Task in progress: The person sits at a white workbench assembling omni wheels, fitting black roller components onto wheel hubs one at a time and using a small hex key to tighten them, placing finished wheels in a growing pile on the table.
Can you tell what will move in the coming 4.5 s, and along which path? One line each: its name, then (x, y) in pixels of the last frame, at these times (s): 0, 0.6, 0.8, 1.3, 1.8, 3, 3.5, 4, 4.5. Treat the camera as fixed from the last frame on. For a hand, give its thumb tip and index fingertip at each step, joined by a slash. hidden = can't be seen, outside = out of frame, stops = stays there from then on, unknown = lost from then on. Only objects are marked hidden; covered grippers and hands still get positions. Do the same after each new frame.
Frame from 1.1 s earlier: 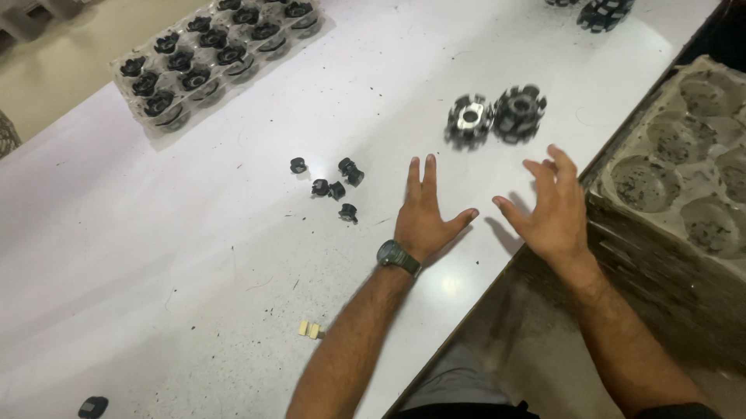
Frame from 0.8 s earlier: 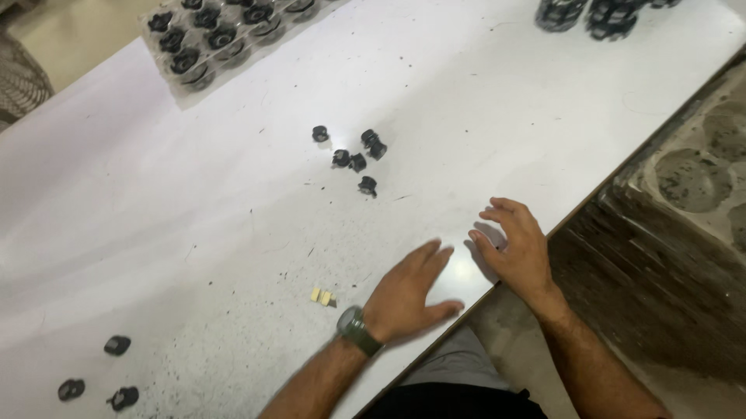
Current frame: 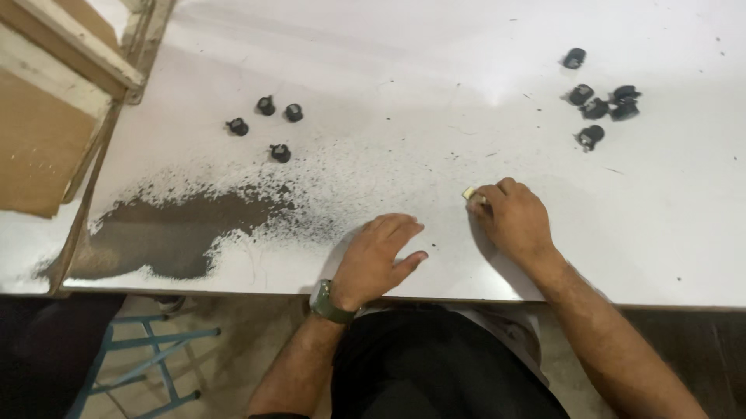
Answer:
small hex key with pale yellow handle: (473, 196) (506, 203) (537, 219) (503, 239) (509, 229) (489, 246) (481, 255) (462, 261) (450, 287)
black roller component: (280, 152) (280, 152) (280, 152) (280, 152) (280, 152) (420, 257) (440, 274) stops
black roller component: (294, 112) (294, 112) (294, 112) (294, 112) (309, 112) (431, 234) stops
left hand: (425, 265)/(424, 234) (388, 249)/(372, 205) (346, 314)/(335, 271) (349, 280)/(349, 241) (336, 106)/(327, 95) (433, 261)/(418, 248) (434, 290)/(423, 271) (433, 283)/(434, 270) (432, 288)/(431, 276)
right hand: (477, 206)/(485, 196) (505, 205)/(516, 203) (539, 227)/(551, 209) (503, 243)/(508, 235) (508, 234)/(512, 228) (497, 257)/(497, 247) (481, 278)/(475, 261) (446, 289)/(455, 267) (452, 299)/(456, 290)

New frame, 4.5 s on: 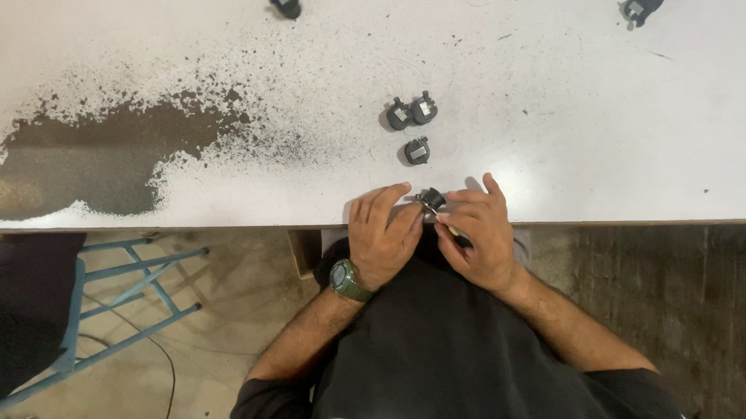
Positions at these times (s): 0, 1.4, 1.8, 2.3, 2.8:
small hex key with pale yellow handle: (441, 215) (434, 210) (455, 207) (449, 180) (446, 185)
left hand: (419, 215)/(417, 202) (415, 215)/(416, 208) (410, 208)/(405, 186) (414, 206)/(412, 198) (418, 204)/(415, 194)
right hand: (441, 225)/(447, 217) (433, 222)/(436, 223) (453, 214)/(440, 209) (435, 213)/(441, 188) (434, 221)/(436, 196)

